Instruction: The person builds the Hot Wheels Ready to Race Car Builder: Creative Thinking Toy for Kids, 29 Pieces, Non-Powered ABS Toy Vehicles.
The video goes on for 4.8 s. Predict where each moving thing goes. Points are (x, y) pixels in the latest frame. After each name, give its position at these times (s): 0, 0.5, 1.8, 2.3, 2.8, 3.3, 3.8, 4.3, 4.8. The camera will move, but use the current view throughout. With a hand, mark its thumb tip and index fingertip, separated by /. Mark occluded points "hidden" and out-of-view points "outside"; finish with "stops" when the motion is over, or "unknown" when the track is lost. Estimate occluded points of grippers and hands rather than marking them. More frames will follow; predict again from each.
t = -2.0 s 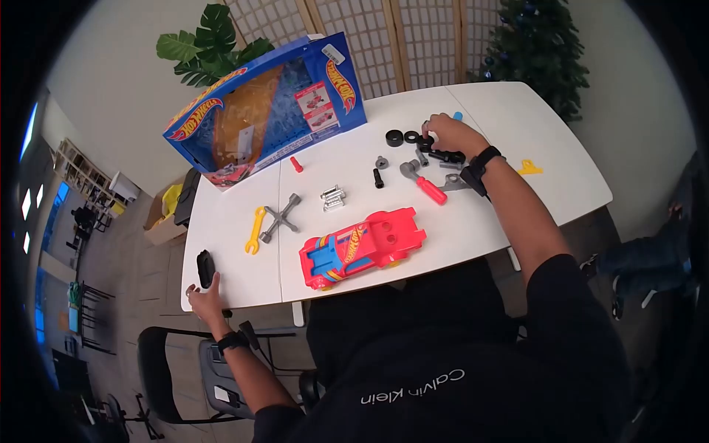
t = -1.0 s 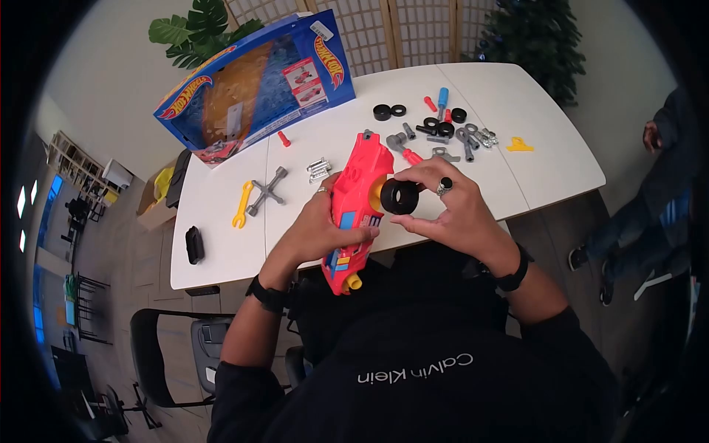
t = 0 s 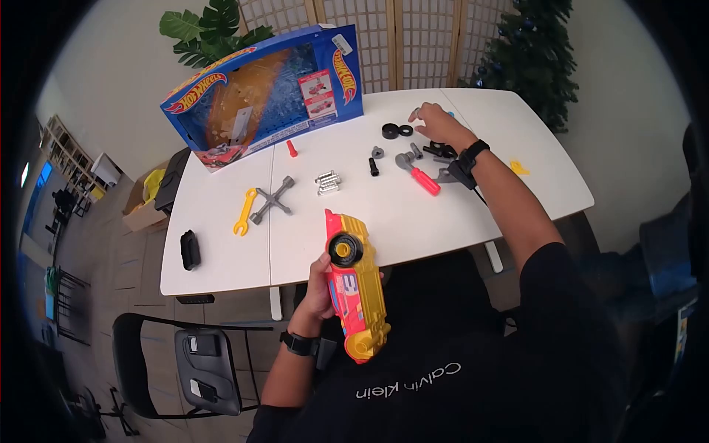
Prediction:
red and yellow toy car body: (354, 286) (362, 282) (379, 277) (373, 282) (375, 281) (374, 286) (378, 282) (382, 275) (383, 273)
black toy wheel: (345, 249) (336, 244) (358, 261) (352, 262) (359, 253) (358, 254) (360, 252) stops
black rim ring: (405, 130) (410, 119) (357, 262) (352, 262) (360, 253) (360, 254) (361, 251) (366, 247) hidden
black toy bolt: (432, 150) (432, 150) (432, 150) (432, 150) (432, 150) (432, 150) (420, 140) (366, 252) hidden
left hand: (322, 246)/(366, 242) (314, 248)/(353, 232) (365, 272)/(352, 243) (350, 265)/(350, 243) (346, 254)/(350, 242) (346, 256)/(350, 243) (346, 252)/(348, 241) (353, 254)/(345, 244) (355, 254)/(346, 245)
right hand: (418, 126)/(411, 119) (412, 127)/(414, 121) (348, 250)/(356, 246) (355, 244)/(351, 245) (434, 131)/(434, 126) (438, 151)/(443, 142) (427, 146)/(429, 135) (374, 255)/(365, 247) (356, 273)/(354, 251)

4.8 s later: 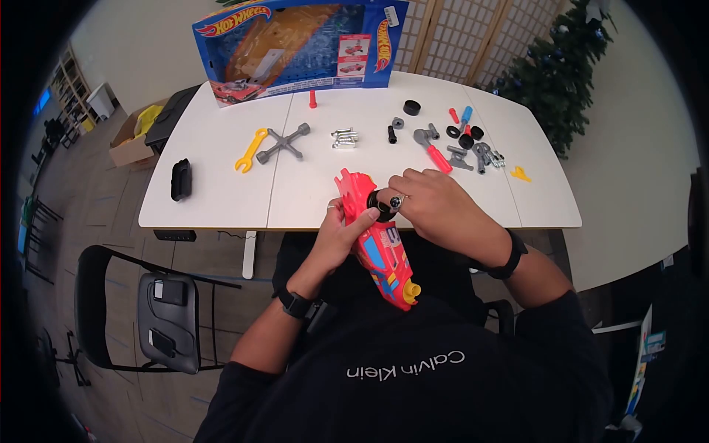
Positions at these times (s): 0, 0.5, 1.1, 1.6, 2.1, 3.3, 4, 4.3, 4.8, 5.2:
red and yellow toy car body: (379, 241) (378, 243) (377, 240) (372, 245) (358, 239) (367, 237) (364, 239) (362, 237) (364, 235) (362, 252)
black toy wheel: (380, 206) (379, 206) (380, 208) (329, 214) hidden (328, 202) (339, 202) (334, 199) (329, 201) (348, 207)
black toy wheel: (411, 107) (411, 107) (411, 107) (411, 107) (411, 107) (369, 193) (362, 201) (360, 196) (365, 194) (373, 200)
black rim ring: (452, 132) (452, 132) (452, 132) (452, 132) (452, 132) (452, 132) (453, 129) (429, 108) (373, 191) hidden
left hand: (374, 206)/(359, 199) (373, 206)/(359, 198) (378, 213)/(357, 196) (306, 218)/(354, 177) (318, 189)/(362, 193) (334, 196)/(358, 187) (337, 204)/(364, 198) (335, 199)/(361, 196) (347, 198)/(356, 183) (355, 202)/(379, 207)
right hand: (382, 220)/(383, 197) (400, 210)/(387, 192) (397, 220)/(391, 206) (396, 264)/(376, 235) (448, 134)/(452, 127) (372, 217)/(365, 170) (454, 135)/(451, 124) (426, 118)/(428, 100) (371, 215)/(370, 175) (398, 236)/(369, 186)

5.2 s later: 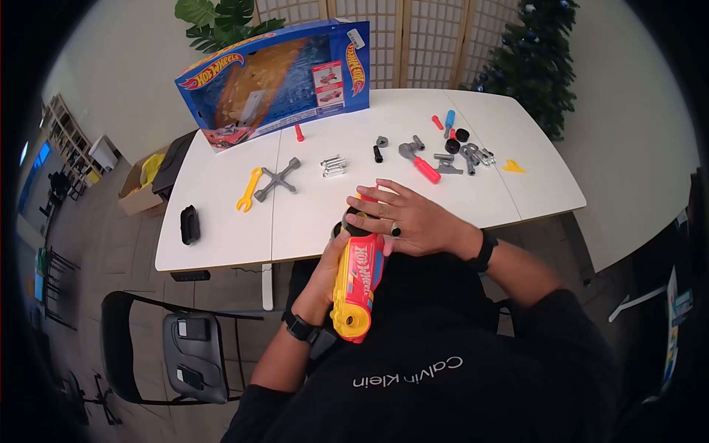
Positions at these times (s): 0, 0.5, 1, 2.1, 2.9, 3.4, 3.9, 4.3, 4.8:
red and yellow toy car body: (357, 271) (368, 255) (334, 207) (341, 216) (351, 205) (353, 206) (355, 204) (354, 198) (376, 188)
black toy wheel: (338, 231) (324, 232) (300, 223) (299, 203) (309, 197) (313, 197) (319, 199) (318, 201) hidden
black toy wheel: (357, 221) (366, 214) (371, 192) (345, 186) (366, 183) (370, 185) (379, 186) (383, 188) (350, 191)
black toy bolt: (377, 154) (377, 154) (377, 154) (365, 167) (381, 179) (384, 183) (390, 185) (395, 187) (347, 199)
left hand: (342, 226)/(368, 227) (353, 228)/(330, 215) (358, 220)/(290, 201) (338, 198)/(305, 189) (360, 199)/(312, 183) (364, 200)/(316, 183) (373, 205)/(319, 184) (374, 205)/(312, 182) (367, 216)/(297, 165)
right hand: (381, 252)/(348, 210) (398, 279)/(366, 209) (391, 256)/(383, 171) (378, 174)/(366, 161) (378, 182)/(392, 175) (384, 184)/(388, 174) (392, 178)/(390, 175) (399, 189)/(398, 191) (417, 208)/(414, 166)

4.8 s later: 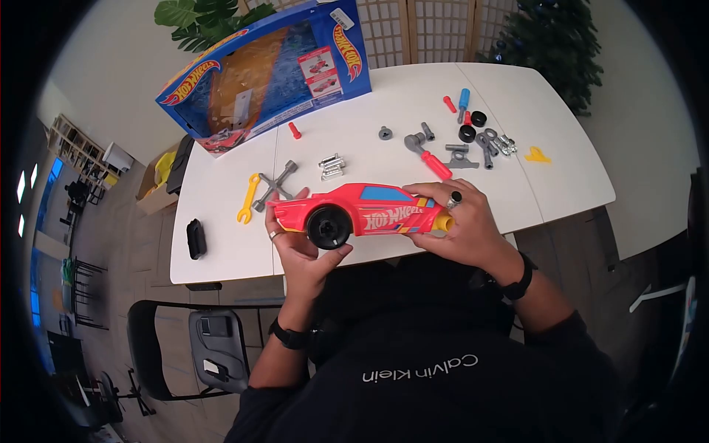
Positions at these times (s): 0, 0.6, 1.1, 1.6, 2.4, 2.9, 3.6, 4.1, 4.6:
red and yellow toy car body: (363, 213) (376, 216) (374, 213) (375, 215) (380, 215) (365, 211) (363, 213) (363, 209) (364, 207)
black toy wheel: (329, 226) hidden hidden hidden (320, 218) stops
black toy wheel: (466, 133) (466, 133) (463, 130) (447, 116) (419, 202) stops
black rim ring: (329, 229) hidden hidden hidden (320, 218) stops
gray rim ring: (483, 138) (483, 138) (483, 138) (483, 138) (483, 138) (476, 129) (422, 202) (418, 195) (416, 201)
left hand: (353, 249)/(279, 187) (377, 244)/(370, 198) (371, 231)/(370, 192) (371, 230)/(367, 192) (421, 230)/(396, 179) (413, 217)/(399, 185) (412, 217)/(398, 186) (405, 210)/(395, 183) (404, 209)/(395, 181)
right hand: (414, 232)/(407, 185) (402, 233)/(392, 191) (474, 138)/(471, 130) (460, 124)/(461, 118) (434, 216)/(427, 194) (472, 127)/(474, 122) (418, 196)/(419, 188) (413, 230)/(408, 189) (405, 234)/(406, 197)

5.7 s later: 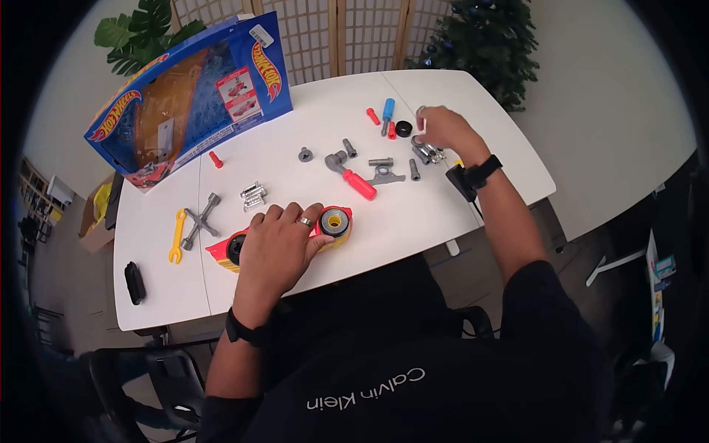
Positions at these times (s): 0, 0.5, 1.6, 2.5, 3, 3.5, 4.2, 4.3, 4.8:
red and yellow toy car body: (282, 236) (280, 239) (276, 243) (276, 243) (277, 244) (278, 244) (276, 243) (279, 236) (310, 247)
black toy wheel: (237, 249) (238, 249) (240, 248) (242, 248) (244, 247) (244, 247) (236, 246) (223, 254) (263, 265)
black toy wheel: (333, 223) (335, 222) (333, 224) (335, 225) (336, 225) (338, 224) (332, 224) (315, 209) (293, 197)
gray rim ring: (333, 221) (330, 222) (327, 228) (328, 228) (330, 228) (332, 228) (327, 228) (308, 210) (274, 205)
gray toy bolt: (413, 168) (409, 168) (336, 222) hidden hidden (341, 220) (318, 201) (315, 198) (280, 190)
left hand: (329, 237)/(313, 208) (327, 236)/(313, 206) (328, 239)/(310, 210) (328, 238)/(310, 208) (329, 237)/(313, 210) (332, 237)/(316, 206) (328, 238)/(312, 206) (312, 226)/(298, 194) (290, 223)/(260, 156)
right hand: (419, 134)/(422, 125) (415, 178)/(412, 165) (325, 230)/(326, 207) (335, 229)/(346, 207) (328, 224)/(350, 218) (339, 218)/(360, 212) (341, 222)/(348, 206) (354, 193)/(360, 185) (332, 252)/(314, 233)

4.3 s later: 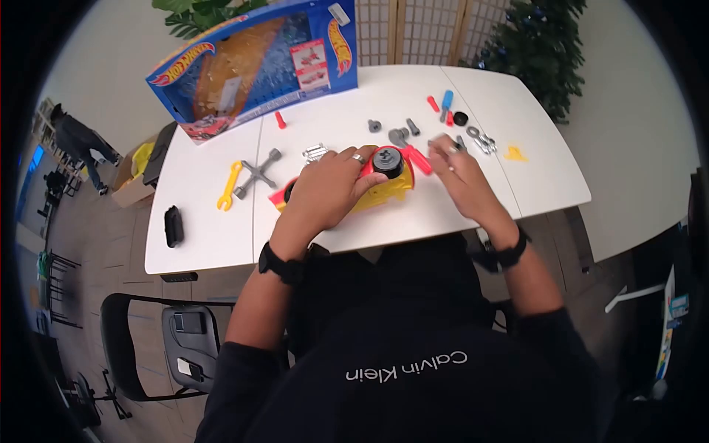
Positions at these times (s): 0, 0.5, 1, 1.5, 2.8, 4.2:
red and yellow toy car body: (349, 184) (387, 189) (393, 187) (409, 186) (389, 196) (391, 200)
black toy wheel: hidden (367, 253) (375, 251) hidden (446, 203) hidden
black toy wheel: (290, 194) (333, 205) (383, 219) (437, 235) (426, 219) (427, 220)
black toy wheel: (388, 164) (379, 142) (388, 147) (342, 193) hidden hidden
black toy wheel: (460, 119) (460, 119) (460, 119) (460, 119) (358, 176) (351, 192)
gray rim ring: (387, 158) (368, 138) (378, 142) hidden hidden hidden
gray rim ring: (473, 132) (473, 132) (473, 132) (473, 132) (473, 132) (352, 177)
gray toy bolt: (387, 156) (365, 137) (373, 141) hidden hidden hidden
left hand: (384, 177)/(372, 150) (381, 157)/(360, 99) (387, 162)/(357, 103) (383, 205)/(357, 118) (373, 205)/(352, 176) (366, 209)/(351, 167)
right hand: (426, 154)/(428, 151) (404, 199)/(384, 185) (409, 201)/(389, 190) (416, 182)/(420, 151) (374, 193)/(361, 164) (366, 191)/(370, 169)

